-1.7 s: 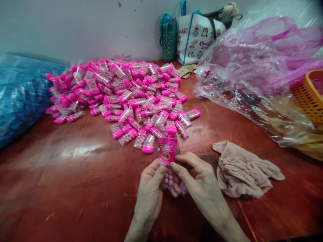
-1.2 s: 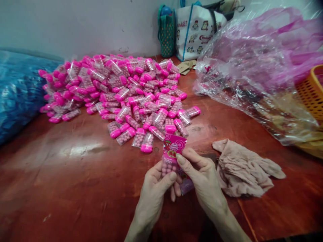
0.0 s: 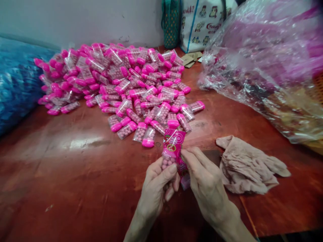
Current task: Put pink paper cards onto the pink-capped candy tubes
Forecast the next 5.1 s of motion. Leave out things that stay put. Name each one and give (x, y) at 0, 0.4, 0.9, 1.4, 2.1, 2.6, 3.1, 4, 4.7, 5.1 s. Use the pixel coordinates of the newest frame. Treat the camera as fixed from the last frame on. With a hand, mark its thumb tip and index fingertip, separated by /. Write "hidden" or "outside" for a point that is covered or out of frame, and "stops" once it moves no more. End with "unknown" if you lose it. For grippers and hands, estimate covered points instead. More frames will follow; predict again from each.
right hand: (188, 160)/(176, 156) (186, 160)/(176, 163) (185, 161)/(174, 156) (185, 159)/(176, 158) (183, 156)/(178, 160) (181, 158)/(176, 158) (182, 157)/(178, 162) (180, 159)/(177, 167) (180, 161)/(178, 170) (176, 163)/(175, 169)

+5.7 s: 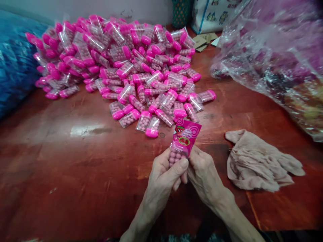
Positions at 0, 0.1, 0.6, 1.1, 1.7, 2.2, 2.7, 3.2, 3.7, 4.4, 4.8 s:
pink-capped clear candy tube: (178, 154) (178, 154) (178, 154) (177, 153) (177, 153) (177, 152) (175, 151) (183, 156) (186, 156) (194, 163) (207, 183)
pink printed label sleeve: (185, 136) (185, 136) (185, 136) (185, 135) (185, 134) (185, 135) (180, 134) (193, 137) (199, 137) (203, 143) (209, 147)
left hand: (187, 158)/(185, 166) (187, 158)/(186, 164) (188, 158)/(186, 165) (186, 157)/(185, 165) (186, 157)/(183, 164) (185, 156)/(185, 165) (183, 153)/(182, 161) (194, 160)/(192, 162) (198, 161)/(195, 164) (203, 182)/(200, 164) (187, 176)/(192, 168)
right hand: (182, 157)/(177, 161) (182, 156)/(178, 162) (182, 157)/(177, 163) (181, 157)/(176, 165) (180, 157)/(179, 168) (182, 159)/(180, 168) (186, 151)/(181, 159) (187, 148)/(182, 151) (188, 149)/(182, 151) (190, 161)/(177, 150) (219, 171)/(195, 185)

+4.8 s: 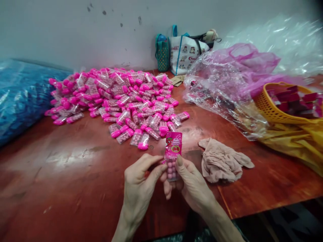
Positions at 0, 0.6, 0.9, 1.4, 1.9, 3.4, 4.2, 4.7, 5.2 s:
pink-capped clear candy tube: (172, 165) (172, 165) (173, 163) (176, 160) (165, 158) (159, 159) (168, 158) (164, 159) (165, 159)
pink printed label sleeve: (174, 145) (174, 145) (175, 144) (177, 143) (152, 144) (151, 143) (160, 143) (164, 143) (164, 143)
left hand: (163, 166)/(166, 160) (165, 161)/(168, 166) (166, 158)/(168, 168) (171, 166)/(176, 166) (158, 149)/(163, 151) (153, 148)/(162, 145) (163, 156)/(172, 151) (162, 156)/(166, 159) (163, 154)/(170, 163)
right hand: (176, 156)/(167, 170) (174, 156)/(167, 168) (174, 156)/(167, 167) (175, 154)/(173, 165) (163, 165)/(164, 175) (164, 169)/(162, 151) (164, 165)/(160, 165) (175, 161)/(169, 151) (173, 160)/(168, 166)

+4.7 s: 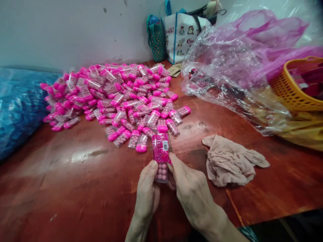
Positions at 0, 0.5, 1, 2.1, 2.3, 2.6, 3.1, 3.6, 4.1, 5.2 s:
pink printed label sleeve: (160, 148) (161, 147) (163, 145) (166, 146) (165, 147) (166, 147) (168, 147) (163, 144) (160, 145) (165, 147)
left hand: (159, 163)/(164, 166) (160, 161)/(168, 170) (167, 164)/(171, 168) (168, 166)/(171, 169) (167, 165)/(171, 170) (168, 165)/(170, 171) (169, 166)/(171, 171) (166, 164)/(170, 165) (164, 161)/(167, 167) (168, 162)/(170, 174)
right hand: (174, 168)/(167, 156) (172, 167)/(167, 173) (177, 168)/(171, 173) (179, 162)/(175, 171) (179, 162)/(175, 172) (178, 163)/(176, 174) (176, 165)/(176, 177) (175, 153)/(171, 155) (176, 161)/(169, 156) unknown

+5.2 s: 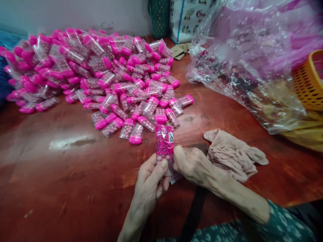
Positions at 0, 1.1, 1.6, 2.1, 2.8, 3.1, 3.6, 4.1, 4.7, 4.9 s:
pink-capped clear candy tube: (165, 159) (167, 163) (168, 162) (168, 156) (166, 166) (162, 169) (168, 169) (166, 172) (170, 171) (170, 176)
pink printed label sleeve: (165, 141) (169, 144) (169, 143) (159, 139) (146, 149) (145, 153) (154, 153) (156, 155) (154, 161) (155, 166)
left hand: (168, 158)/(169, 172) (171, 164)/(173, 168) (172, 164)/(174, 170) (166, 162)/(170, 159) (153, 164)/(151, 154) (154, 161)/(161, 154) (161, 167)/(171, 163) (161, 166)/(169, 154) (147, 165)/(142, 152) (143, 166)/(139, 161)

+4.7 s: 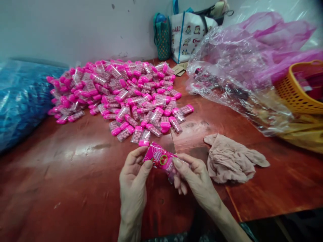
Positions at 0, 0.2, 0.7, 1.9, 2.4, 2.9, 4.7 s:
pink-capped clear candy tube: (172, 165) (172, 169) (175, 166) (170, 169) (172, 157) (173, 159) (172, 156)
pink printed label sleeve: (159, 157) (160, 160) (160, 160) (160, 161) (166, 145) (169, 145) (168, 148)
left hand: (154, 159)/(150, 150) (151, 160)/(147, 156) (152, 154)/(149, 157) (160, 162)/(159, 166) (170, 153)/(177, 152) (174, 155)/(182, 156) unknown
right hand: (175, 161)/(168, 165) (174, 162)/(169, 170) (167, 167)/(168, 175) (170, 167)/(168, 172) (177, 157)/(171, 168) (175, 160)/(171, 172) (168, 163)/(167, 176)

